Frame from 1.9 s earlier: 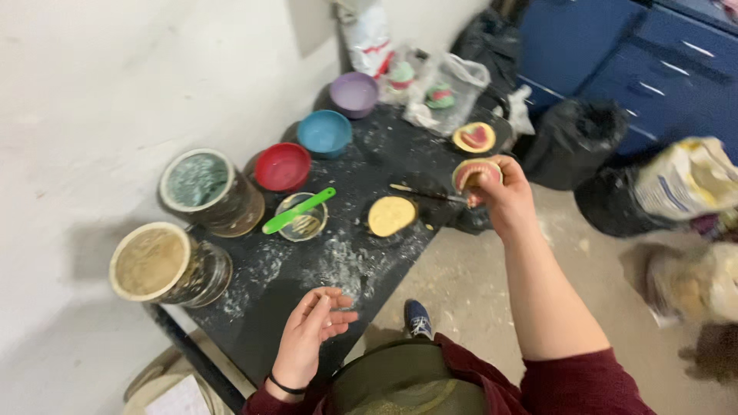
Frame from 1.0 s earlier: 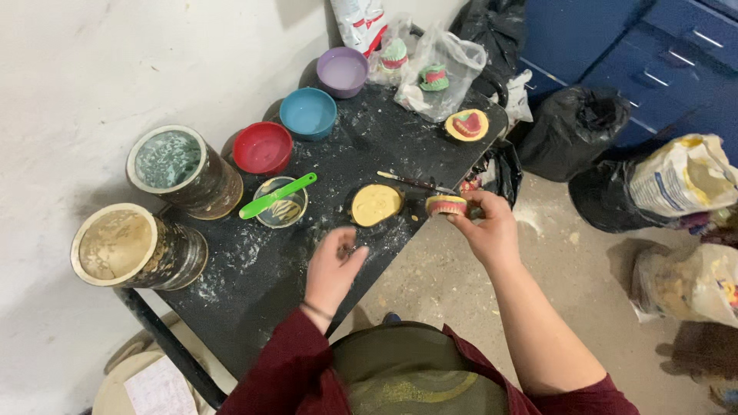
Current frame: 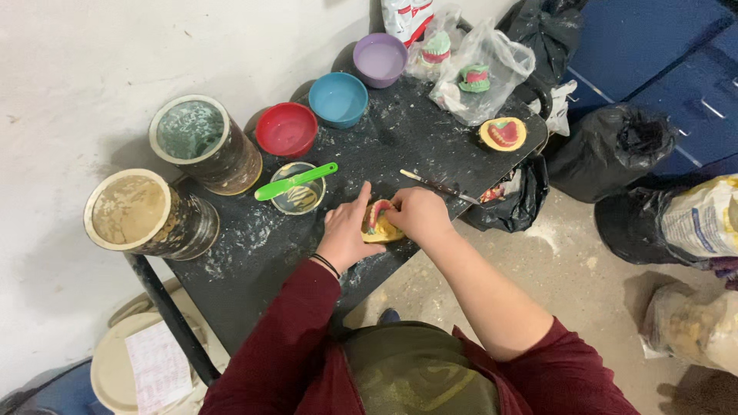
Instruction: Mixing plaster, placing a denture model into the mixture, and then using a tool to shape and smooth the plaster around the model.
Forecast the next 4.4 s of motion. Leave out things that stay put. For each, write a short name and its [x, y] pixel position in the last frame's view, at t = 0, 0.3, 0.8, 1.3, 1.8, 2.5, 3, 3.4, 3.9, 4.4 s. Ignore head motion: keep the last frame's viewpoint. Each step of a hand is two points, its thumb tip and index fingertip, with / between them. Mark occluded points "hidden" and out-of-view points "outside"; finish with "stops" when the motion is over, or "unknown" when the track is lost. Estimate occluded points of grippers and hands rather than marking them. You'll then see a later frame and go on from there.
left hand: [380, 251]/[364, 183] [376, 262]/[365, 207] [379, 260]/[371, 220] [377, 257]/[372, 220] [377, 255]/[372, 221] [377, 259]/[372, 227] [377, 261]/[372, 226] [378, 261]/[372, 222] [378, 264]/[371, 218] [402, 266]/[335, 196]
right hand: [385, 211]/[395, 206] [402, 204]/[407, 202] [405, 224]/[400, 212] [404, 226]/[399, 215] [403, 225]/[398, 216] [398, 225]/[396, 214] [399, 225]/[397, 213] [400, 226]/[397, 216] [402, 224]/[399, 213] [419, 206]/[422, 183]

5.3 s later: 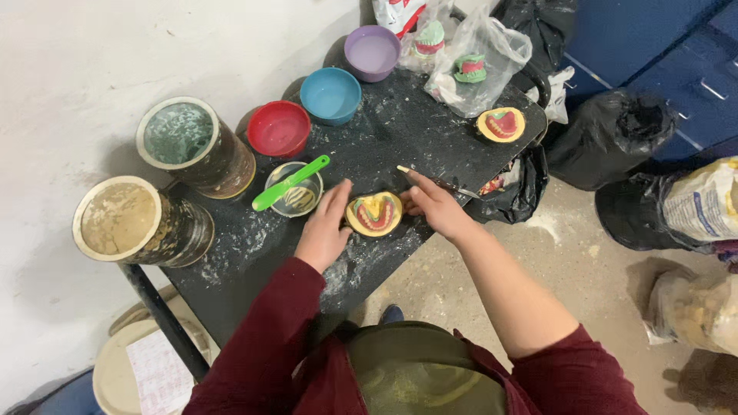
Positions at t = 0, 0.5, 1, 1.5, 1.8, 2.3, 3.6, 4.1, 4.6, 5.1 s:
thin metal sculpting knife: [442, 183] [442, 183] [442, 183] [442, 183] [442, 183] [442, 183] [442, 180] [431, 207] [430, 218] [427, 229]
left hand: [349, 230]/[347, 179] [361, 242]/[365, 210] [362, 240]/[371, 219] [360, 239]/[371, 219] [360, 240]/[371, 219] [361, 243]/[362, 210] [362, 246]/[365, 211] [367, 249]/[359, 204] [371, 243]/[362, 187] [378, 239]/[359, 185]
right hand: [413, 189]/[407, 174] [400, 218]/[400, 205] [388, 221]/[391, 198] [388, 221]/[391, 199] [387, 221]/[391, 199] [390, 220]/[390, 199] [449, 189]/[445, 176] [433, 212]/[429, 202] [431, 224]/[429, 214] [431, 234]/[427, 226]

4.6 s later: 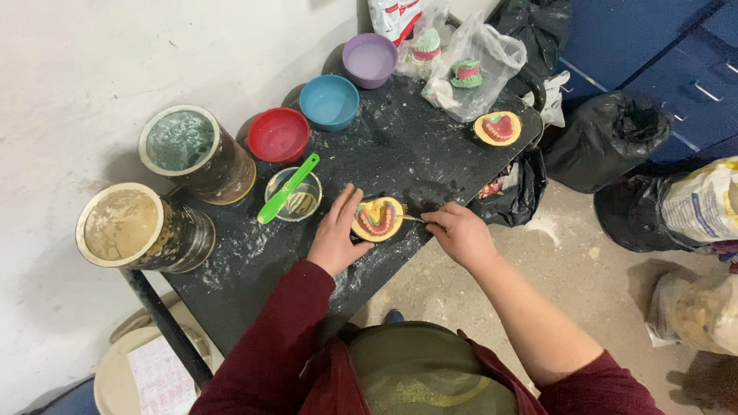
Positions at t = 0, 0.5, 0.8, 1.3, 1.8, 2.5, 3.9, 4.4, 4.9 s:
thin metal sculpting knife: [428, 221] [425, 232] [420, 239] [400, 248] [361, 223] [387, 178] [421, 234] [404, 254] [390, 250]
left hand: [370, 247]/[360, 191] [377, 243]/[357, 190] [372, 254]/[355, 198] [347, 272]/[326, 212] [304, 238]/[264, 169] [326, 221]/[297, 158] [379, 251]/[362, 195] [378, 259]/[364, 203] [346, 252]/[316, 192]
right hand: [429, 227]/[427, 217] [429, 237]/[425, 229] [423, 248]/[421, 239] [401, 254]/[404, 248] [364, 234]/[361, 219] [386, 190]/[389, 182] [428, 247]/[422, 231] [408, 262]/[407, 253] [391, 254]/[388, 243]

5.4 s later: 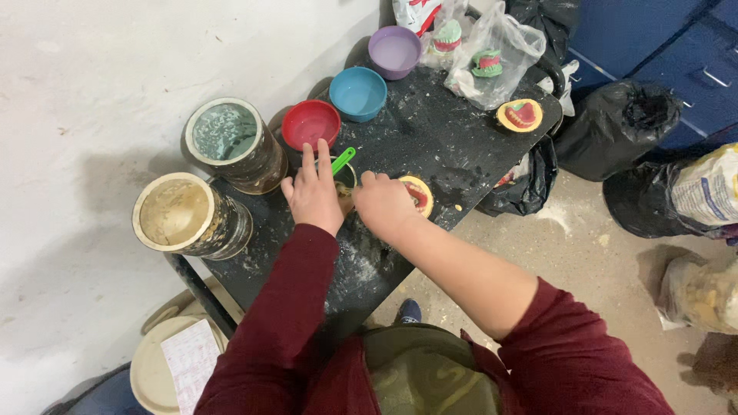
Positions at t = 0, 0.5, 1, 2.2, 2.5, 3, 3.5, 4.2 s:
thin metal sculpting knife: [351, 194] [433, 219] [432, 229] [430, 232] [422, 237] [399, 200] [360, 190] [432, 142]
left hand: [343, 200]/[320, 143] [364, 221]/[344, 165] [387, 248]/[376, 200] [391, 252]/[384, 212] [388, 254]/[379, 211] [353, 218]/[323, 164] [349, 201]/[319, 146] [385, 215]/[365, 166]
right hand: [369, 200]/[367, 201] [434, 228]/[433, 220] [440, 236]/[438, 228] [436, 243]/[438, 237] [427, 243]/[428, 239] [405, 210]/[402, 198] [381, 198]/[383, 196] [438, 150]/[434, 165]

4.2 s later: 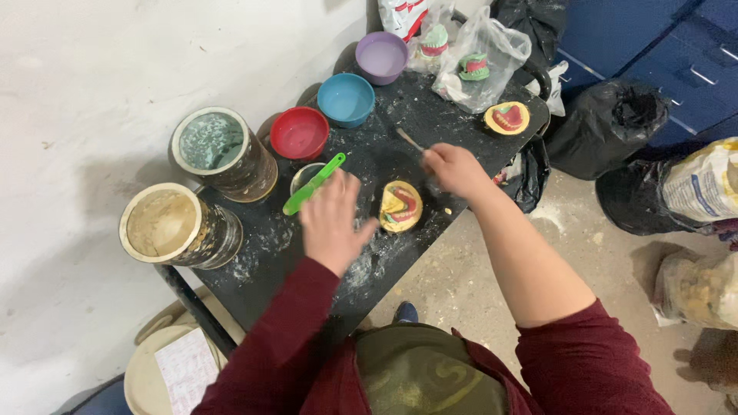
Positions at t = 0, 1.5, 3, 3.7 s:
thin metal sculpting knife: [420, 148] [424, 198] [414, 205] [435, 194]
left hand: [375, 221]/[353, 173] [374, 239]/[387, 209] [372, 231]/[388, 212] [369, 231]/[383, 204]
right hand: [426, 156]/[423, 170] [409, 206]/[412, 192] [407, 211]/[407, 193] [421, 207]/[423, 194]

